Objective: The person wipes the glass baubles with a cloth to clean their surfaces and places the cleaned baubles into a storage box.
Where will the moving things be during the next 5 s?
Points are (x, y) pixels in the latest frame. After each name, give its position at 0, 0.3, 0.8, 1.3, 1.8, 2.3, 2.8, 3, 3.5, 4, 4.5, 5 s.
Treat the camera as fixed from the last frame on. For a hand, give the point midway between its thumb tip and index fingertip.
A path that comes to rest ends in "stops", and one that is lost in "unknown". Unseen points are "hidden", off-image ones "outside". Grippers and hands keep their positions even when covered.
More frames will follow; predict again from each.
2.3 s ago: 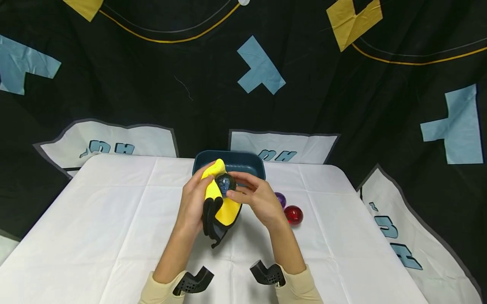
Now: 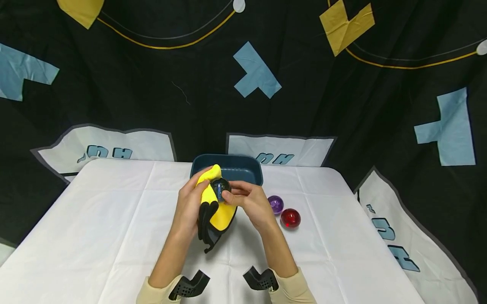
yellow and black cloth: (214, 210) (213, 210) (214, 211) (214, 210) (202, 199) (193, 195) (193, 195) (193, 194) (194, 194) stops
blue glass bauble: (221, 189) (219, 189) (220, 189) (220, 192) (219, 190) (240, 158) (240, 154) (239, 159) (235, 168) (235, 171) (238, 171) (244, 170)
left hand: (211, 174) (209, 174) (211, 175) (210, 174) (197, 168) (183, 166) (184, 166) (183, 165) (183, 166) (186, 166) stops
right hand: (225, 188) (224, 185) (224, 188) (223, 190) (224, 183) (243, 155) (241, 152) (240, 157) (236, 164) (237, 167) (240, 162) (249, 155)

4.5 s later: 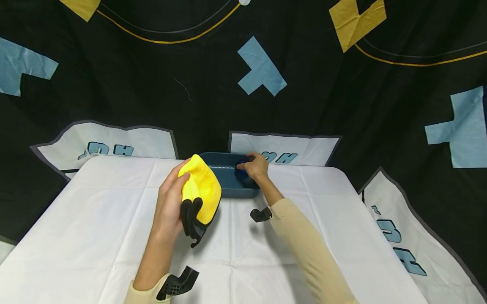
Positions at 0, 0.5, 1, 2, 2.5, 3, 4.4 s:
yellow and black cloth: (200, 195) (201, 195) (200, 196) (205, 198) (207, 198) (208, 199) (216, 207)
red glass bauble: (295, 219) (295, 219) (295, 219) (295, 219) (293, 218) (294, 215) (225, 188)
left hand: (191, 166) (191, 167) (192, 166) (198, 168) (199, 169) (201, 169) (212, 171)
right hand: (243, 161) (252, 154) (271, 162) (297, 206) (294, 217) (294, 210) (227, 185)

